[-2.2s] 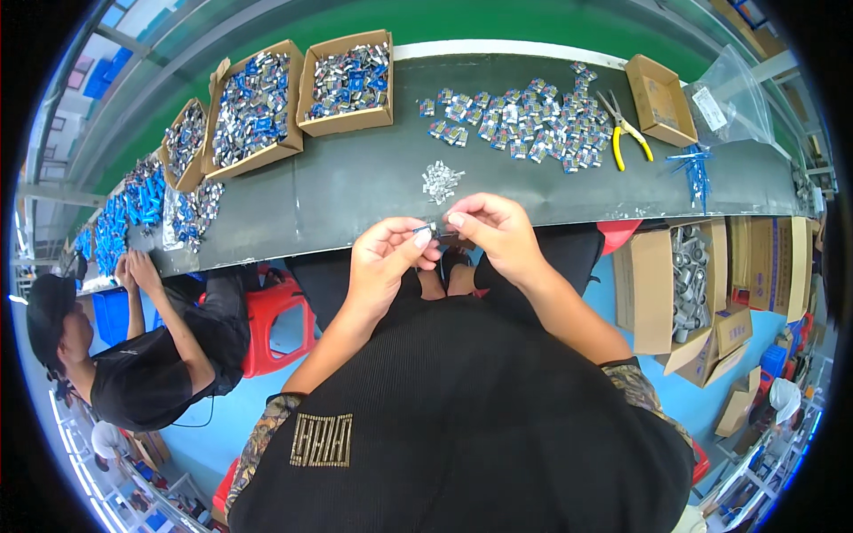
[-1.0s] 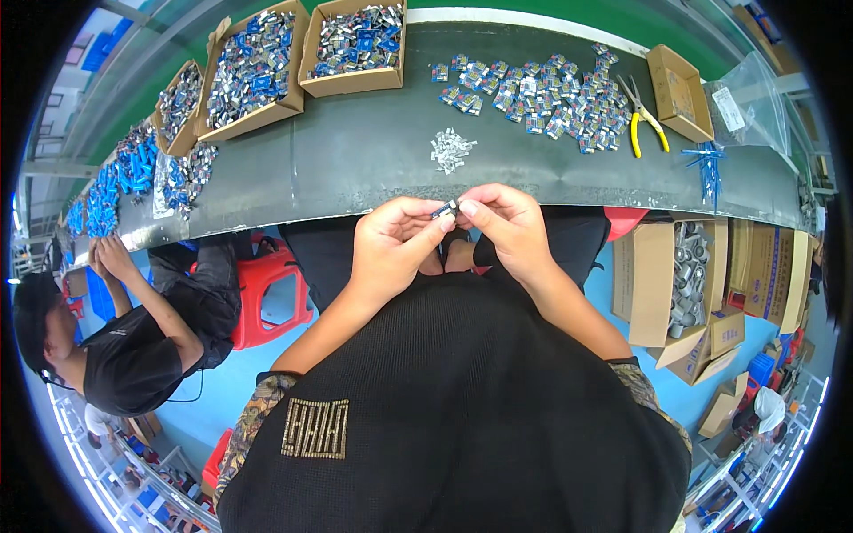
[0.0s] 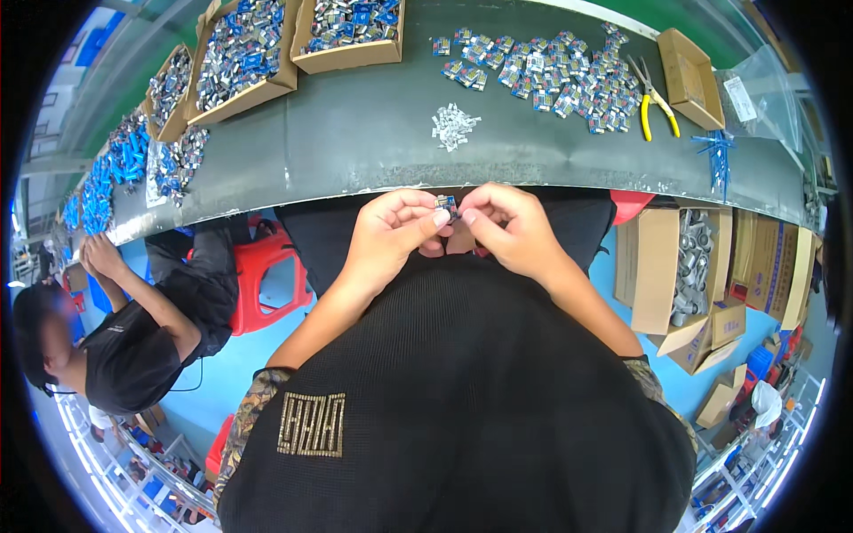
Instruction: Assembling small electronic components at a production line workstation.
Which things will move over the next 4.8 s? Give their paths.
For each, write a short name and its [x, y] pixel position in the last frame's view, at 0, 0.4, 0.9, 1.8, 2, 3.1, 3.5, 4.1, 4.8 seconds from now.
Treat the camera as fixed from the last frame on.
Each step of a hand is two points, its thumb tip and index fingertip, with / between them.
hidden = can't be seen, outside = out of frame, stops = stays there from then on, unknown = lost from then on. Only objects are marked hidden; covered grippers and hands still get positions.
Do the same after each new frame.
small blue and silver electronic module: [446, 207] [447, 207] [445, 206] [451, 203] [450, 202] [449, 200] [463, 232] [464, 271] [462, 298]
left hand: [439, 214]/[439, 206] [439, 214]/[440, 209] [442, 219]/[447, 233] [444, 214]/[445, 233] [445, 212]/[458, 222] [444, 214]/[452, 223] [457, 246]/[471, 253] [449, 269]/[449, 290] [443, 297]/[431, 318]
right hand: [469, 216]/[466, 214] [458, 225]/[457, 235] [456, 220]/[455, 232] [458, 216]/[456, 231] [458, 215]/[453, 227] [457, 209]/[453, 221] [468, 243]/[464, 258] [481, 255]/[460, 234] [489, 283]/[471, 269]

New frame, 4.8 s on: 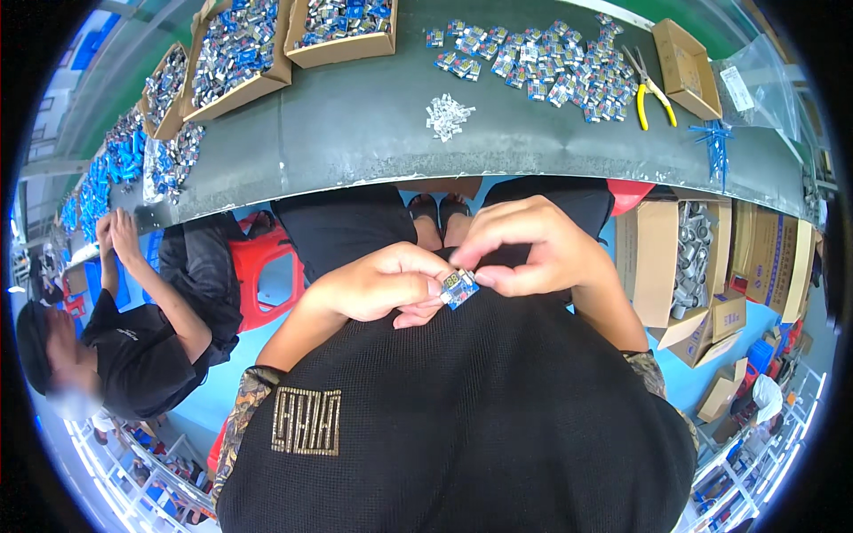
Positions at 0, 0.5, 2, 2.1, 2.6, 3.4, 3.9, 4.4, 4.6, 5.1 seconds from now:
small blue and silver electronic module: [458, 288] hidden [474, 79] stops
small blue and silver electronic module: hidden hidden [418, 178] [419, 175] [443, 182] [446, 184] [441, 181] [443, 182] [441, 179] [450, 192]
left hand: [440, 288]/[428, 309] [361, 43]/[360, 65] [422, 185]/[425, 172] [423, 183]/[424, 170] [443, 198]/[432, 182] [447, 201]/[437, 184] [443, 197]/[435, 180] [446, 197]/[442, 179] [445, 193]/[443, 176] [442, 202]/[442, 193]
right hand: [486, 273]/[468, 259] [482, 107]/[486, 79] [484, 125]/[484, 120] [477, 144]/[474, 139] [470, 169]/[455, 170] [475, 170]/[457, 172] [468, 173]/[457, 175] [466, 178]/[458, 175] stops

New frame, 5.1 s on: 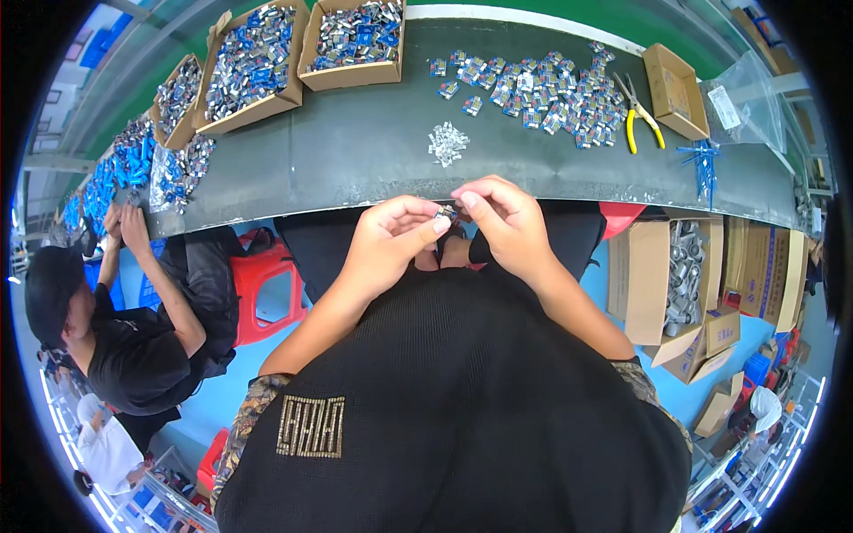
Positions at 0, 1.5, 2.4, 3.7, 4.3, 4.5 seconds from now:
small blue and silver electronic module: [448, 212] [441, 218] [443, 217] [475, 105] hidden hidden
small blue and silver electronic module: hidden hidden hidden [353, 56] [430, 174] [407, 161]
left hand: [441, 221]/[440, 213] [436, 231]/[439, 247] [435, 228]/[451, 234] [363, 62]/[355, 59] [435, 181]/[438, 167] [407, 155]/[408, 154]
right hand: [467, 200]/[458, 200] [453, 229]/[453, 245] [451, 227]/[444, 239] [483, 119]/[488, 100] [468, 180]/[457, 151] [479, 154]/[476, 137]

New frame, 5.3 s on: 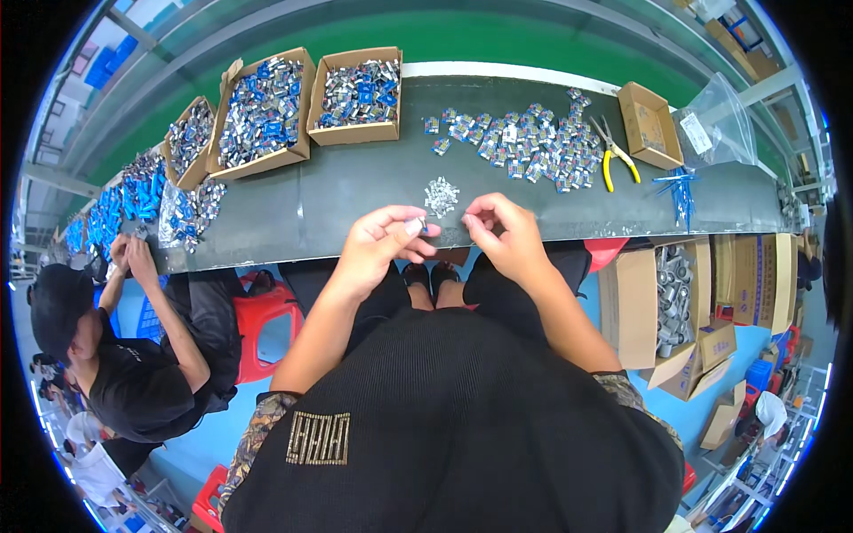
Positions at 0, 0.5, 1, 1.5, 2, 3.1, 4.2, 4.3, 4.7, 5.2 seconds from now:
small blue and silver electronic module: [421, 224] [440, 242] [436, 240] [441, 244] [442, 247] [448, 252] [439, 265] stops
left hand: [416, 222]/[422, 214] [431, 240]/[444, 231] [438, 251]/[441, 233] [444, 258]/[442, 237] [447, 259]/[444, 241] [437, 259]/[440, 253] [434, 277]/[436, 292] [433, 277]/[437, 291] [432, 273]/[442, 285] [435, 273]/[443, 281]
right hand: [470, 222]/[472, 215] [464, 236]/[466, 223] [464, 236]/[458, 232] unknown

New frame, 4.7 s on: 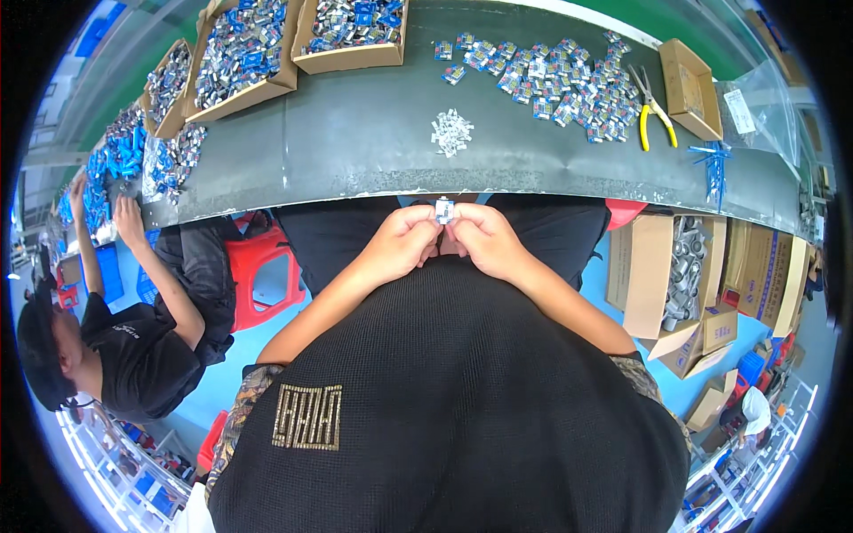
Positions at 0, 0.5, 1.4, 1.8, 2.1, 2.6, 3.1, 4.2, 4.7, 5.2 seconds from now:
small blue and silver electronic module: [444, 211] [446, 208] [443, 207] [462, 77] hidden hidden hidden hidden hidden hidden
small blue and silver electronic module: hidden hidden hidden hidden [432, 90] [373, 119] [384, 112] [421, 188] [429, 186] [434, 192]
left hand: [437, 220]/[447, 234] [440, 220]/[448, 230] [434, 208]/[437, 203] [355, 4]/[335, 0] [434, 86]/[424, 79] [376, 112]/[381, 109] [382, 115]/[390, 108] [407, 180]/[426, 177] [418, 197]/[431, 182] [432, 212]/[436, 183]
right hand: [453, 222]/[449, 238] [455, 221]/[446, 231] [453, 216]/[453, 228] [454, 85]/[465, 71] [459, 106]/[463, 89] [457, 171]/[454, 153] [451, 160]/[451, 153] [461, 192]/[470, 175] [465, 190]/[461, 182] [462, 195]/[456, 187]

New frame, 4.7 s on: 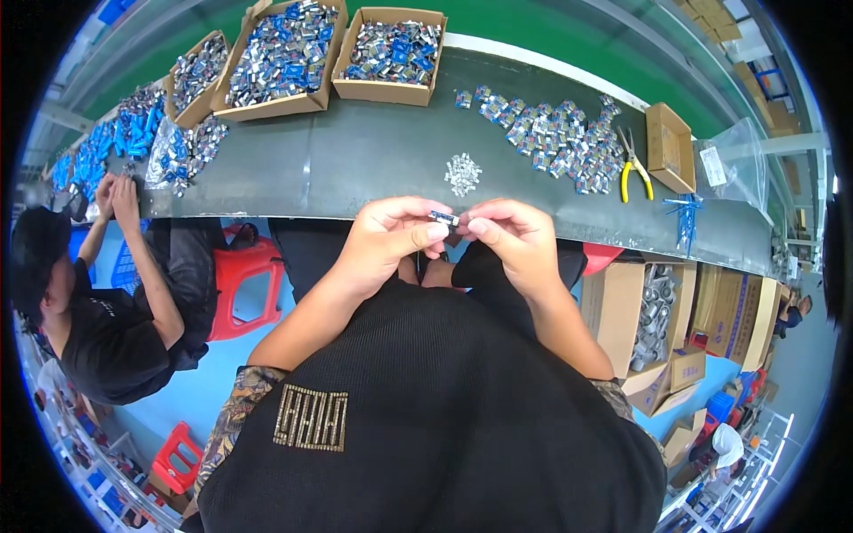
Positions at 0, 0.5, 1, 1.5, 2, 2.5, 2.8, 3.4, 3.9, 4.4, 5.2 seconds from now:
small blue and silver electronic module: [444, 219] [449, 224] [447, 220] [438, 225] [446, 239] [439, 249] [438, 245] [442, 243] [443, 242] [441, 246] [529, 156]
left hand: [435, 226]/[446, 215] [447, 240]/[451, 216] [448, 235]/[452, 215] [437, 238]/[435, 221] [438, 249]/[437, 243] [431, 258]/[428, 274] [430, 260]/[428, 275] [436, 253]/[437, 269] [438, 253]/[450, 257] [435, 257]/[434, 269] [372, 46]/[359, 43]
right hand: [475, 225]/[471, 218] [472, 229]/[467, 222] [468, 228]/[465, 221] [467, 237]/[460, 232] [451, 260]/[451, 267] [448, 263]/[448, 273] [449, 259]/[449, 271] [448, 255]/[448, 269] [447, 255]/[443, 263] [449, 258]/[448, 271] [523, 162]/[535, 144]

